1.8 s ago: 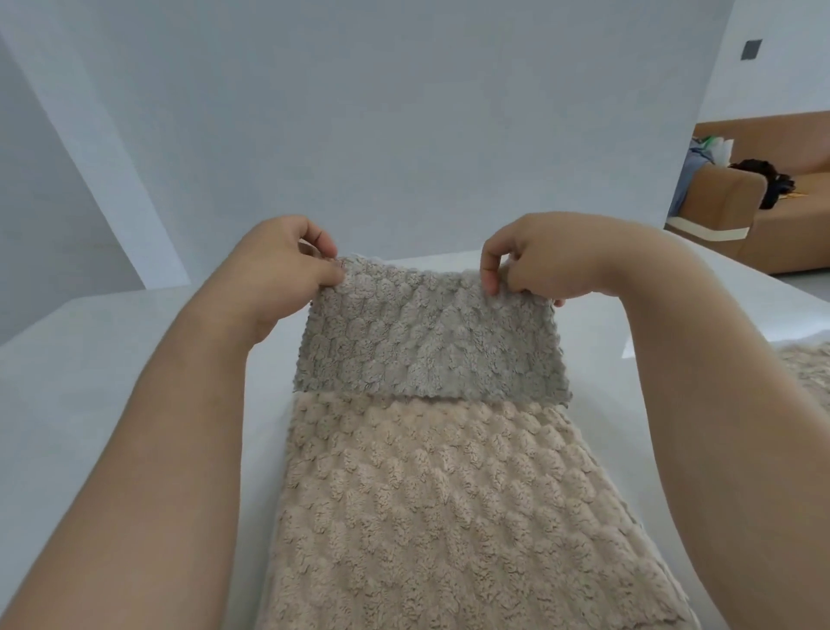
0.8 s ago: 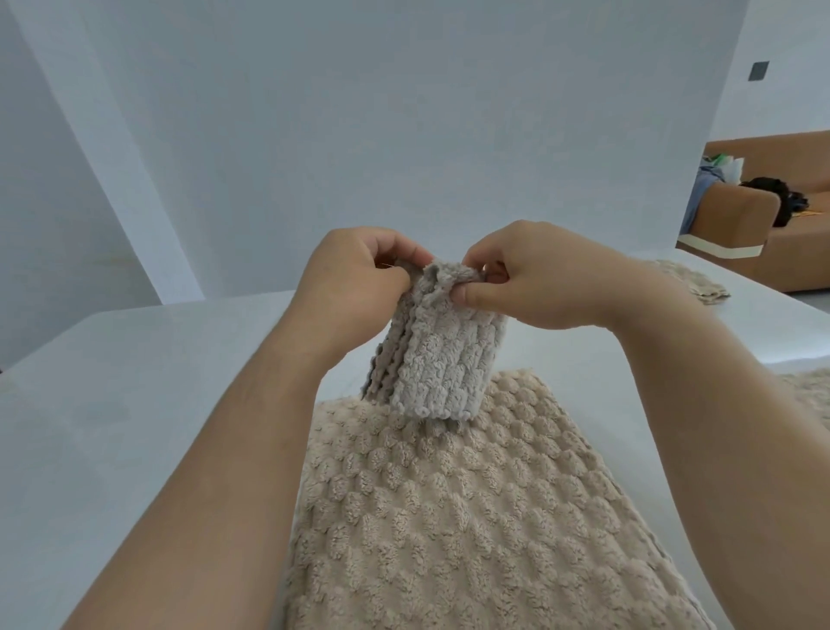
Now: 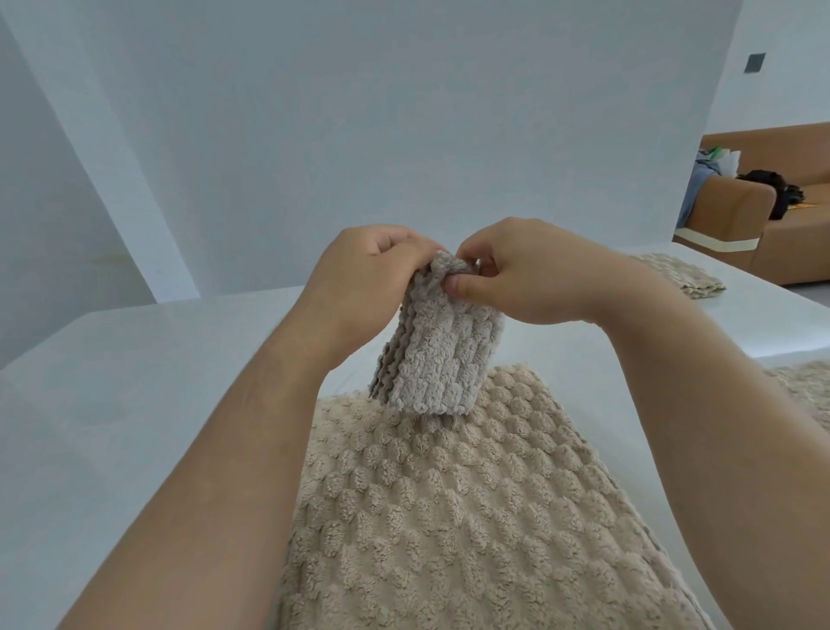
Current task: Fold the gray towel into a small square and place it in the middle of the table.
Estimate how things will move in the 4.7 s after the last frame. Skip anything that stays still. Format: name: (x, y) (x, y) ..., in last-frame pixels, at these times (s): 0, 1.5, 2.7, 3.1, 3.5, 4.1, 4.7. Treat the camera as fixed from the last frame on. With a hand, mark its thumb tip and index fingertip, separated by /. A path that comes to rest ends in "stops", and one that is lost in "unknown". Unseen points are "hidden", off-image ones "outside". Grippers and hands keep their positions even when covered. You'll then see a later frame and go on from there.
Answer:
gray textured towel: (438, 338) (412, 324) (418, 310) (428, 313) (385, 302) (362, 273) (384, 278)
left hand: (440, 245)/(456, 264) (356, 245)/(358, 227) (392, 223)/(389, 207) (429, 256)/(410, 275) (356, 228)/(352, 271) (319, 232)/(332, 252) (332, 238)/(344, 262)
right hand: (444, 276)/(466, 292) (426, 274)/(492, 296) (424, 285)/(478, 292) (431, 273)/(475, 285) (415, 284)/(449, 246) (396, 311)/(419, 283) (472, 270)/(450, 242)

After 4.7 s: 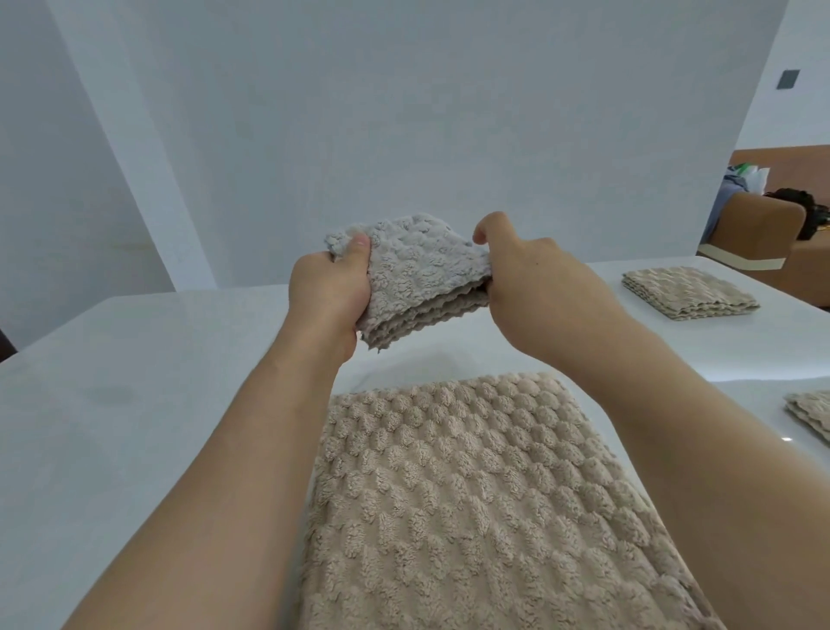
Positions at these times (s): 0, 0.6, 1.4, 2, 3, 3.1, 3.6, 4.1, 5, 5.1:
gray textured towel: (415, 275) (432, 289) (466, 297) (466, 307) (476, 321) (473, 326) (460, 324) (426, 304) (430, 313) (431, 312)
left hand: (365, 233)/(374, 258) (397, 215)/(397, 251) (419, 247)/(405, 286) (427, 260)/(400, 275) (440, 313)/(440, 289) (438, 316)/(438, 297) (431, 331)/(427, 307) (399, 313)/(404, 287) (419, 304)/(411, 290) (420, 304)/(412, 289)
right hand: (508, 272)/(486, 242) (471, 266)/(463, 288) (490, 238)/(508, 275) (506, 253)/(506, 270) (520, 299)/(500, 266) (509, 298)/(495, 267) (490, 322)/(474, 307) (457, 305)/(452, 298) (444, 298)/(447, 289) (443, 300)/(447, 289)

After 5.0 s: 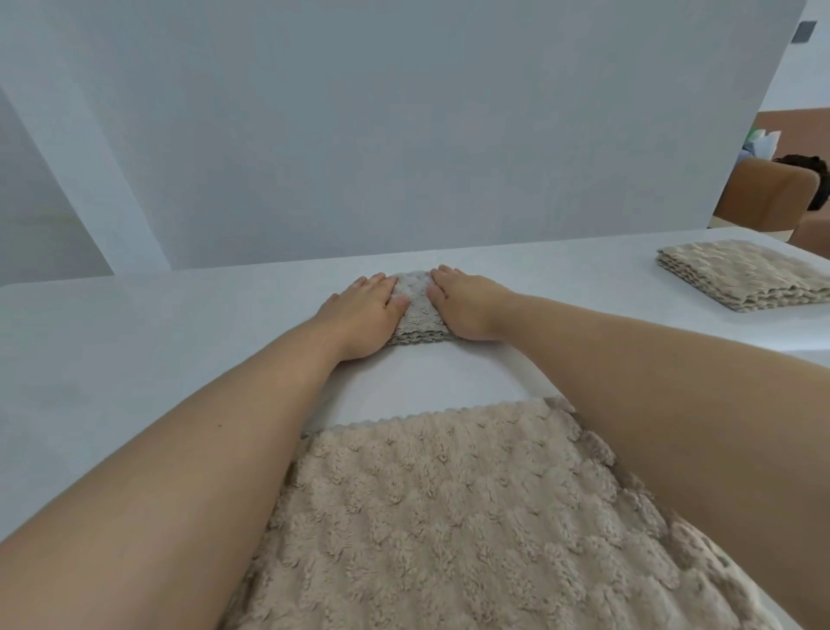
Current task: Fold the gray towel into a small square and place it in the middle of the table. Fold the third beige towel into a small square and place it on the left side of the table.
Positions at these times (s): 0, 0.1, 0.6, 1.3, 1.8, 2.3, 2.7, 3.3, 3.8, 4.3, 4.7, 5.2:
beige textured towel: (467, 546) (467, 546) (467, 546) (467, 546) (467, 546) (470, 541) (471, 544) (479, 572) (481, 595) (464, 528) (457, 472) (450, 459)
left hand: (401, 293)/(391, 274) (402, 293)/(392, 273) (396, 280)/(375, 262) (350, 420)/(362, 396) (280, 467)/(284, 434) (303, 483)/(319, 455) (308, 485)/(330, 452) (370, 458)/(363, 439) outside (443, 523)/(391, 484) (349, 513)/(369, 430) (303, 512)/(305, 459)
right hand: (434, 285)/(438, 272) (433, 287)/(438, 272) (439, 271)/(441, 249) (527, 381)/(503, 366) (608, 428)/(586, 381) (585, 448)/(565, 403) (599, 421)/(574, 366) (648, 379)/(588, 342) (565, 503)/(522, 476) (553, 564)/(569, 495) (559, 478)/(579, 370) (578, 433)/(562, 364)

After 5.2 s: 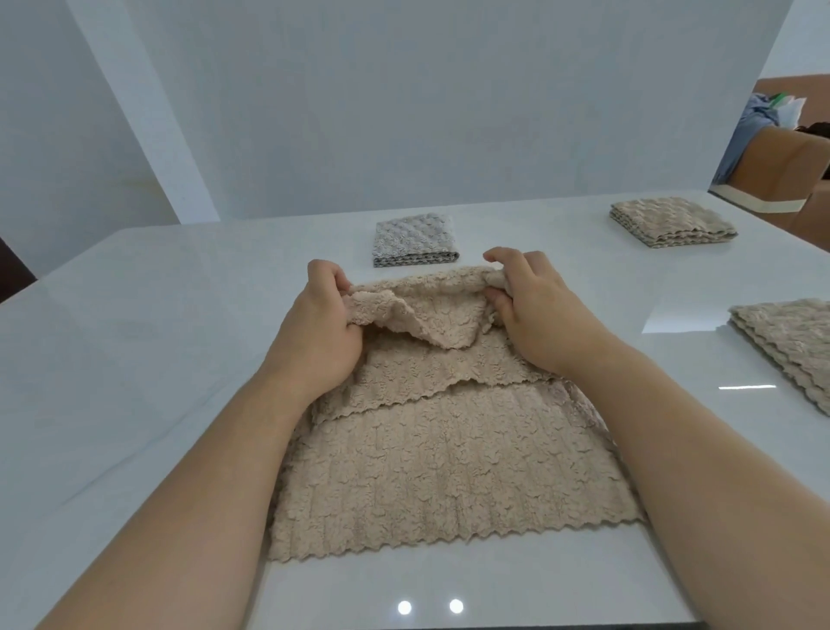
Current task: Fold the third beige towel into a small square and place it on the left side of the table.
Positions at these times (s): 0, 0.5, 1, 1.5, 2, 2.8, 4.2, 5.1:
left hand: (345, 321)/(347, 288) (369, 345)/(392, 318) (360, 336)/(381, 332) (350, 365)/(381, 364) (339, 281)/(331, 282) (343, 352)/(354, 343) (388, 416)/(359, 385) (454, 408)/(434, 366)
right hand: (491, 289)/(489, 256) (505, 292)/(520, 273) (514, 294)/(507, 306) (526, 331)/(510, 332) (517, 271)/(511, 264) (537, 289)/(547, 309) (538, 325)/(537, 321) (474, 390)/(481, 369)

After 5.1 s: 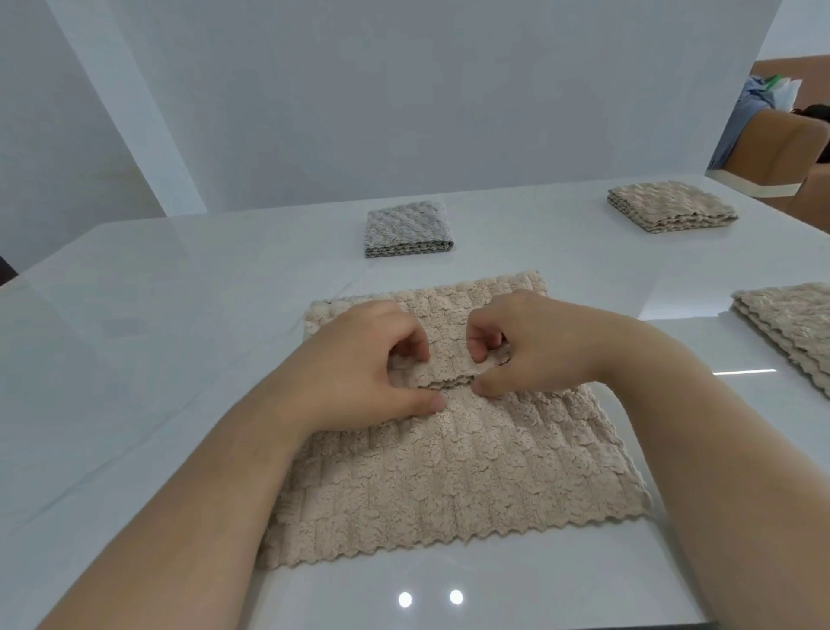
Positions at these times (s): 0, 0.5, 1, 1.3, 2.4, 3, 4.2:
beige textured towel: (444, 335) (439, 322) (435, 332) (431, 343) (435, 346) (442, 314) (416, 228)
left hand: (450, 404)/(428, 360) (426, 338)/(419, 341) (421, 377)/(401, 372) (417, 300)/(412, 288) (335, 299)/(329, 304) (315, 264)/(296, 251) (409, 124)/(374, 100)
right hand: (471, 385)/(478, 362) (464, 355)/(458, 326) (497, 346)/(462, 343) (444, 295)/(443, 268) (529, 284)/(524, 285) (542, 237)/(537, 222) (430, 148)/(431, 154)

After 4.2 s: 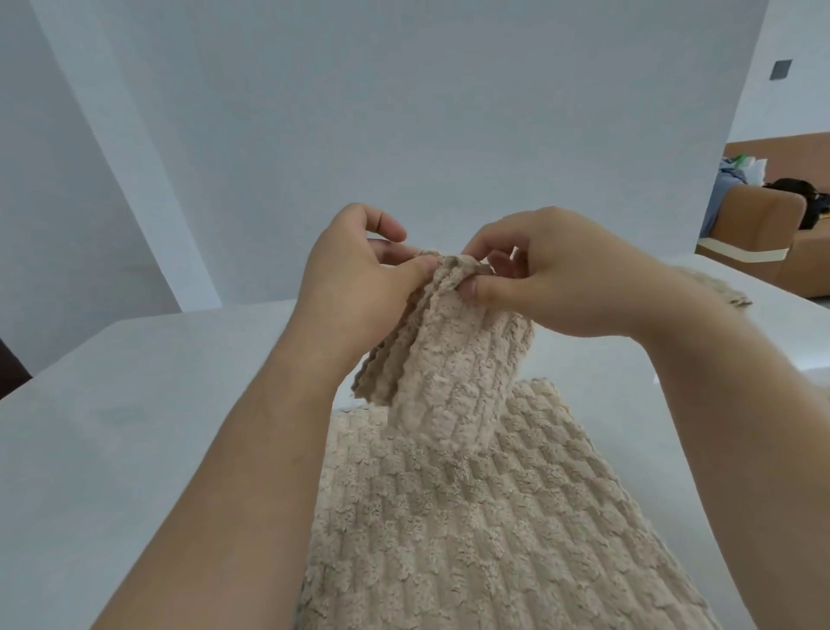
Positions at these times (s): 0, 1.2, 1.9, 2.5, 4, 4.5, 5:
beige textured towel: (447, 353) (407, 331) (415, 316) (455, 325) (414, 290) (437, 300) (456, 304)
left hand: (436, 254)/(402, 234) (365, 237)/(346, 213) (363, 241)/(344, 214) (468, 283)/(437, 266) (381, 256)/(383, 272) (418, 261)/(401, 265) (426, 278)/(384, 225)
right hand: (461, 280)/(461, 284) (451, 337)/(454, 330) (455, 273)/(492, 287) (465, 265)/(482, 283) (492, 311)/(475, 274) (482, 272)/(459, 330) (496, 264)/(510, 307)

